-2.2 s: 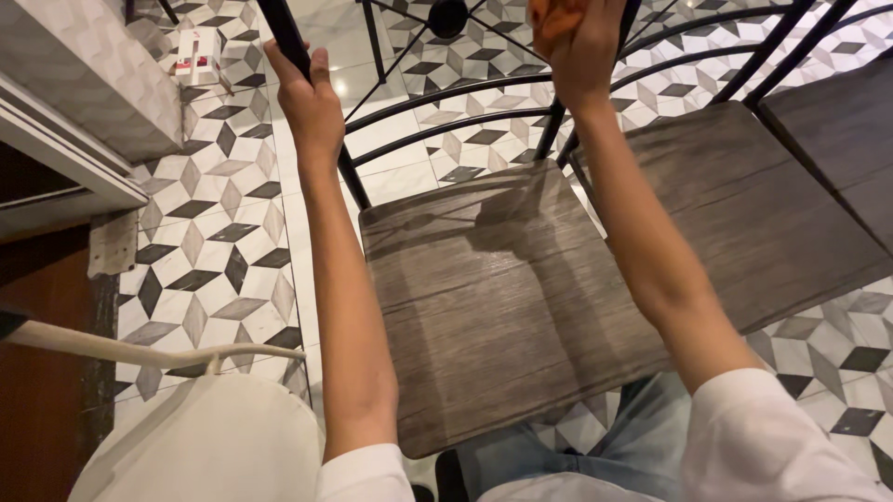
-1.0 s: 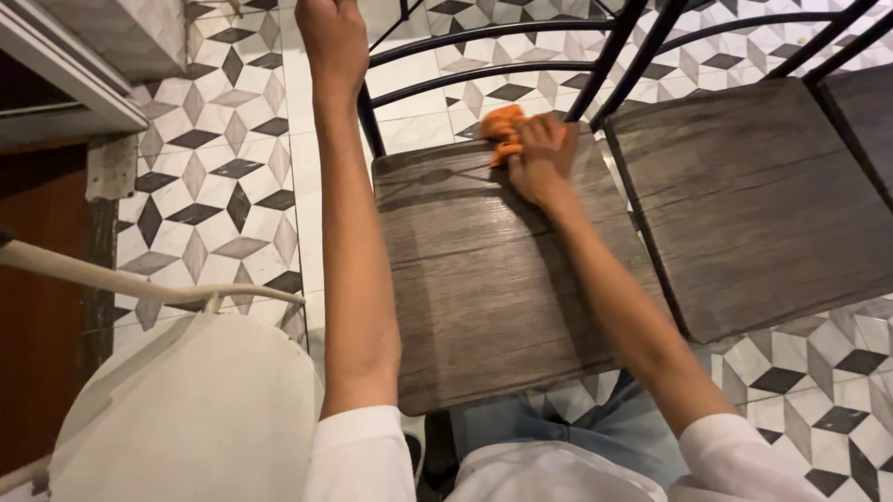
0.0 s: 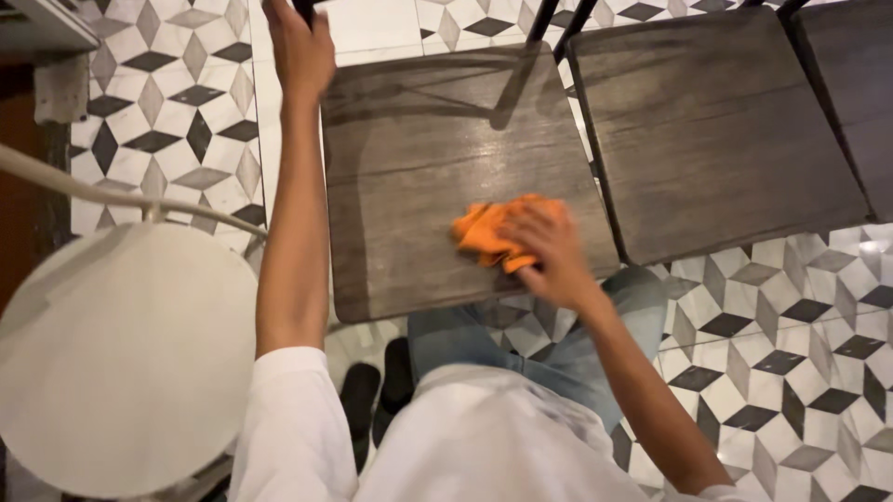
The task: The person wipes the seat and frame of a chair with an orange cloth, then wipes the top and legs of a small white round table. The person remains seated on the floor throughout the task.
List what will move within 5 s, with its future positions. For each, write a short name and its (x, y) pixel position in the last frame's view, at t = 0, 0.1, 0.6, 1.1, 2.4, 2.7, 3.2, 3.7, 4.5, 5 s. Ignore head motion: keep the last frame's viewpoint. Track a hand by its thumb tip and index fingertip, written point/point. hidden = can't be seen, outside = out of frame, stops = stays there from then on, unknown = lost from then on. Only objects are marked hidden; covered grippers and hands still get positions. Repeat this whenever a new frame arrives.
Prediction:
orange cloth: (505, 230) (546, 219) (564, 209) (561, 228) (411, 248) (411, 251) (361, 274) (338, 283) (335, 307) (206, 429)
left hand: (333, 30)/(290, 0) (348, 74)/(315, 42) (393, 187)/(367, 152) (400, 220)/(372, 184) (375, 208)/(366, 188) (376, 252)/(352, 223) (338, 316)/(313, 299) (326, 327)/(315, 315) (163, 443)/(145, 433) (129, 467)/(72, 470)
right hand: (517, 264)/(501, 230) (549, 253)/(540, 218) (570, 238)/(566, 204) (573, 247)/(570, 226) (436, 268)/(418, 246) (438, 268)/(420, 246) (387, 292)/(365, 269) (364, 299)/(342, 279) (357, 318)/(335, 296) (242, 424)/(184, 428)

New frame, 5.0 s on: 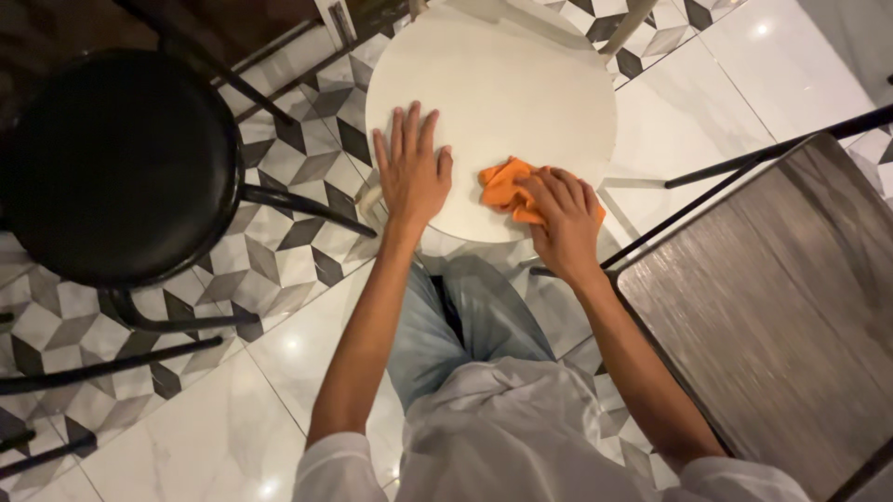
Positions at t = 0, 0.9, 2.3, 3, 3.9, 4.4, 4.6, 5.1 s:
orange cloth: (527, 194) (535, 122) (539, 109) (502, 98) (467, 35) (455, 158) (452, 153) (413, 51)
left hand: (447, 150)/(432, 112) (454, 152)/(437, 110) (432, 148)/(401, 112) (432, 148)/(405, 112) (428, 155)/(401, 114) (398, 153)/(375, 126) (388, 166)/(377, 149) (384, 185)/(392, 186)
right hand: (538, 218)/(528, 178) (523, 154)/(526, 106) (535, 131)/(527, 91) (486, 142)/(480, 91) (447, 68)/(450, 21) (445, 181)/(436, 150) (443, 167)/(434, 137) (397, 61)/(396, 34)

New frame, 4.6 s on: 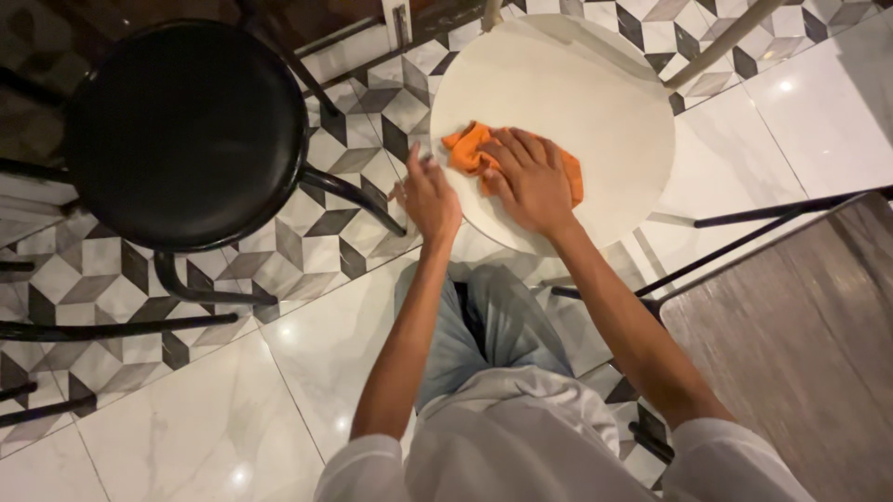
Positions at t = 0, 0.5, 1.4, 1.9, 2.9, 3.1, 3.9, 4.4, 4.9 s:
orange cloth: (502, 159) (474, 55) (479, 211) (547, 253) (578, 228) (561, 212) (579, 159) (555, 141) (458, 77)
left hand: (433, 164)/(424, 146) (425, 182)/(431, 185) (437, 199)/(432, 192) (446, 196)/(432, 197) (445, 195)/(435, 195) (448, 196)/(435, 195) (450, 193)/(435, 193) (450, 192)/(436, 182) (450, 189)/(433, 179)
right hand: (492, 171)/(487, 141) (458, 63)/(460, 36) (464, 239)/(456, 210) (531, 272)/(530, 246) (559, 243)/(565, 210) (534, 223)/(542, 190) (556, 173)/(567, 137) (528, 154)/(547, 114) (432, 88)/(435, 51)

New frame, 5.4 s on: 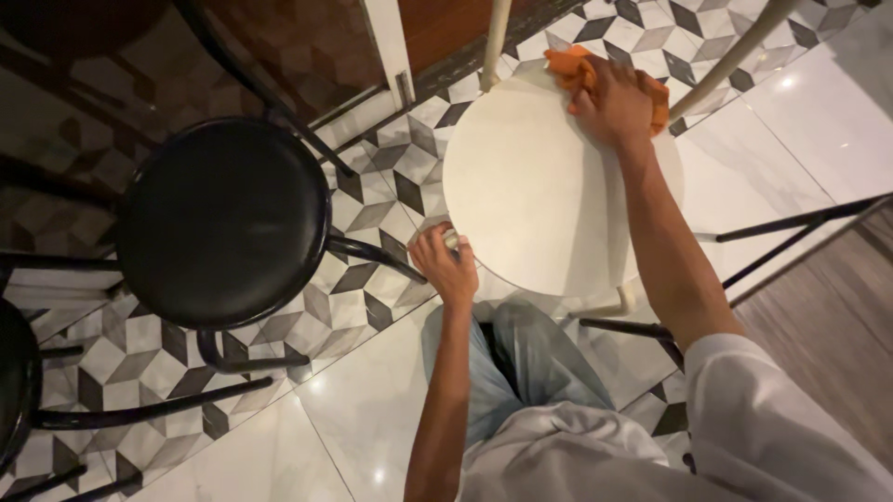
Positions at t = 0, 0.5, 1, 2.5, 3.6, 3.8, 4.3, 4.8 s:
orange cloth: (600, 84) (594, 207) (581, 201) (642, 200) (566, 114) (510, 191) (506, 125) (501, 137)
right hand: (576, 94)/(585, 59) (569, 223)/(583, 179) (568, 216)/(570, 179) (613, 213)/(632, 173) (542, 128)/(546, 92) (492, 211)/(482, 175) (495, 142)/(487, 108) (482, 164)/(475, 128)

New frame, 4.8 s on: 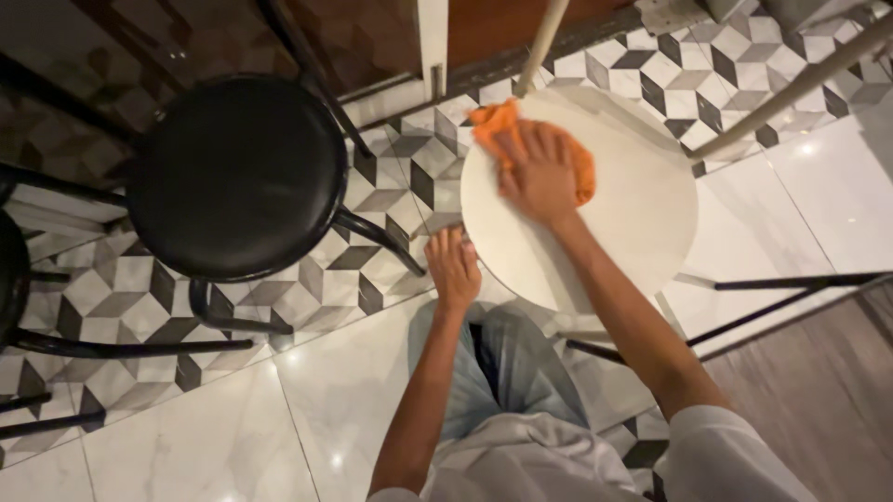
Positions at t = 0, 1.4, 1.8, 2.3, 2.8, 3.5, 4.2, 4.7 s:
orange cloth: (527, 145) (598, 276) (713, 199) (863, 69) (732, 120) (777, 85) (731, 123) (815, 56)
left hand: (470, 241)/(463, 226) (479, 252)/(463, 230) (479, 246)/(452, 210) (559, 209)/(545, 171) (568, 207)/(554, 167) stops
right hand: (503, 168)/(503, 131) (584, 283)/(590, 250) (738, 189)/(737, 176) outside (721, 133)/(776, 105) (783, 76)/(805, 77) (733, 125)/(763, 105) (818, 57)/(872, 33)

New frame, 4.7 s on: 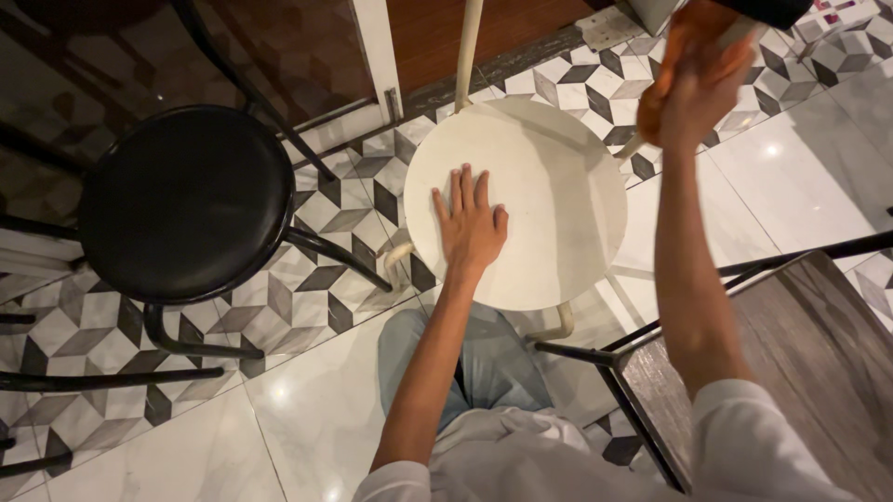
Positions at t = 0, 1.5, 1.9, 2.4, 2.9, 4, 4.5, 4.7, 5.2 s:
orange cloth: (689, 59) (628, 131) (697, 60) (638, 120) (636, 153) (460, 75) (459, 58) (467, 18) (464, 26)
left hand: (499, 209)/(482, 173) (502, 209)/(483, 173) (501, 208)/(484, 172) (503, 208)/(484, 172) (503, 208)/(485, 171) (474, 175)/(464, 143) stops
right hand: (691, 60)/(730, 36) (625, 125)/(646, 116) (702, 47)/(735, 21) (642, 118)/(666, 102) (619, 171)/(641, 143) (452, 91)/(478, 59) (458, 57)/(475, 43) (470, 6)/(482, 4) (466, 19)/(485, 6)

